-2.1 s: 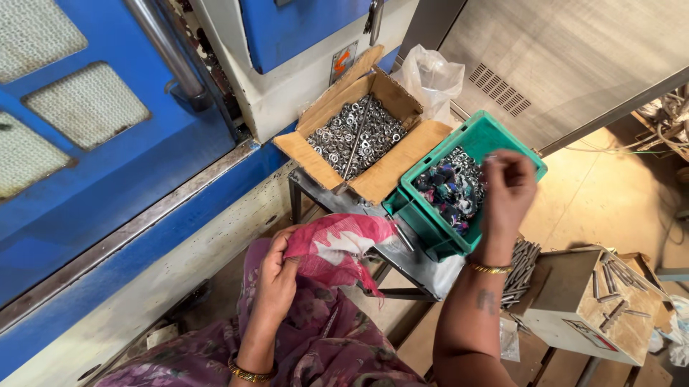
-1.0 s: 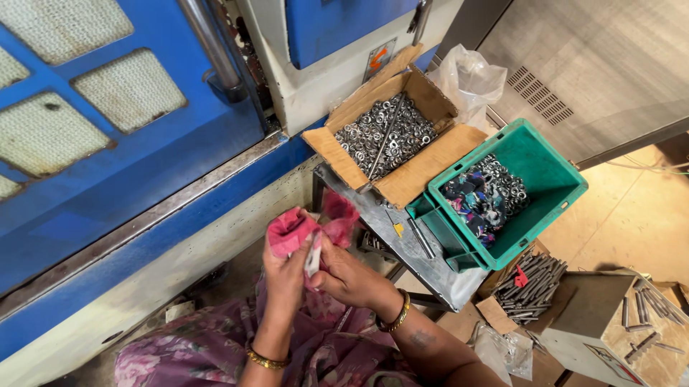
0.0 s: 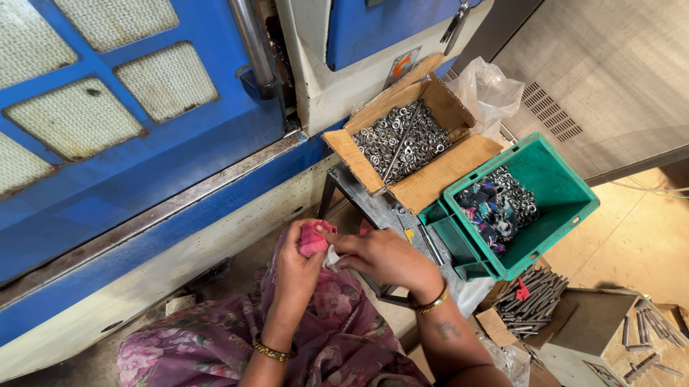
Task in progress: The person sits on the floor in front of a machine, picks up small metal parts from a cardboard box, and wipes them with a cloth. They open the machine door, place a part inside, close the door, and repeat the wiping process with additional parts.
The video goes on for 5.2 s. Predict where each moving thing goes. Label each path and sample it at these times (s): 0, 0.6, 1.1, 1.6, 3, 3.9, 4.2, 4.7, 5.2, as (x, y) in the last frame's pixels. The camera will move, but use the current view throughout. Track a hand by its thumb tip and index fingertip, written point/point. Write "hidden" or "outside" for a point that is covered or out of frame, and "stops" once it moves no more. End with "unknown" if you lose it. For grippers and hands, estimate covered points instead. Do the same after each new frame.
left hand: (325, 239)/(316, 222) (314, 231)/(304, 212) (319, 229)/(309, 207) stops
right hand: (341, 266)/(330, 243) (380, 148)/(375, 140) (391, 158)/(386, 157) (401, 157)/(398, 161) (397, 164)/(396, 155) (397, 165)/(393, 156) (398, 164)/(396, 158) (395, 162)/(389, 161) (399, 166)/(396, 163)

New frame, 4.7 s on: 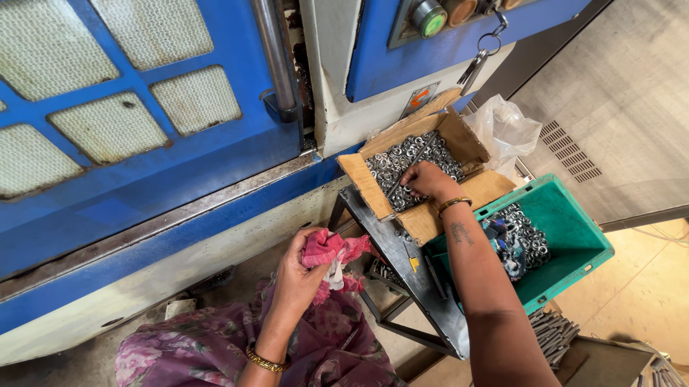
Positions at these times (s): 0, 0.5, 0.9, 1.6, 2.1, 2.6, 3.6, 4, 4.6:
right hand: (410, 187)/(403, 185) (412, 191)/(410, 188) (410, 190)/(407, 182) (399, 174)/(402, 173) (405, 169)/(396, 164) (406, 182)/(406, 179) (407, 185)/(407, 181) (404, 200)/(405, 189) (403, 193)/(403, 187)

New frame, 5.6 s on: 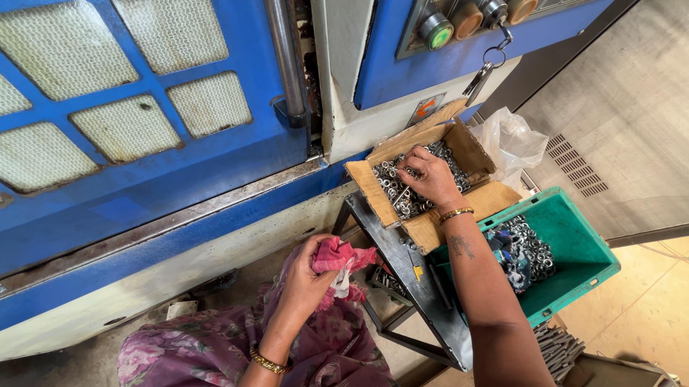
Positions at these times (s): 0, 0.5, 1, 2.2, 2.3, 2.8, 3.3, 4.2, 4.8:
right hand: (400, 174)/(401, 168) (405, 174)/(406, 171) (417, 179)/(420, 176) (399, 168)/(404, 157) (398, 169)/(403, 158) (396, 168)/(402, 154) (398, 167)/(398, 157) stops

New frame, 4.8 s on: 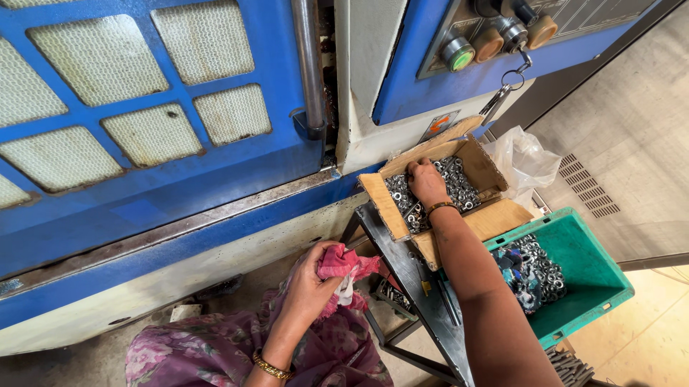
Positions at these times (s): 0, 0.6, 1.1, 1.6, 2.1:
pink and white cloth rag: (344, 270) (346, 271) (353, 270) (355, 271) (367, 250)
left hand: (343, 272)/(340, 245) (347, 272)/(342, 247) (355, 273)/(351, 248) (357, 273)/(353, 247) (389, 281)/(364, 236)
right hand: (412, 177)/(410, 171) (415, 178)/(416, 174) (404, 190)/(405, 185) (419, 161)/(415, 158) (378, 263)/(374, 228)

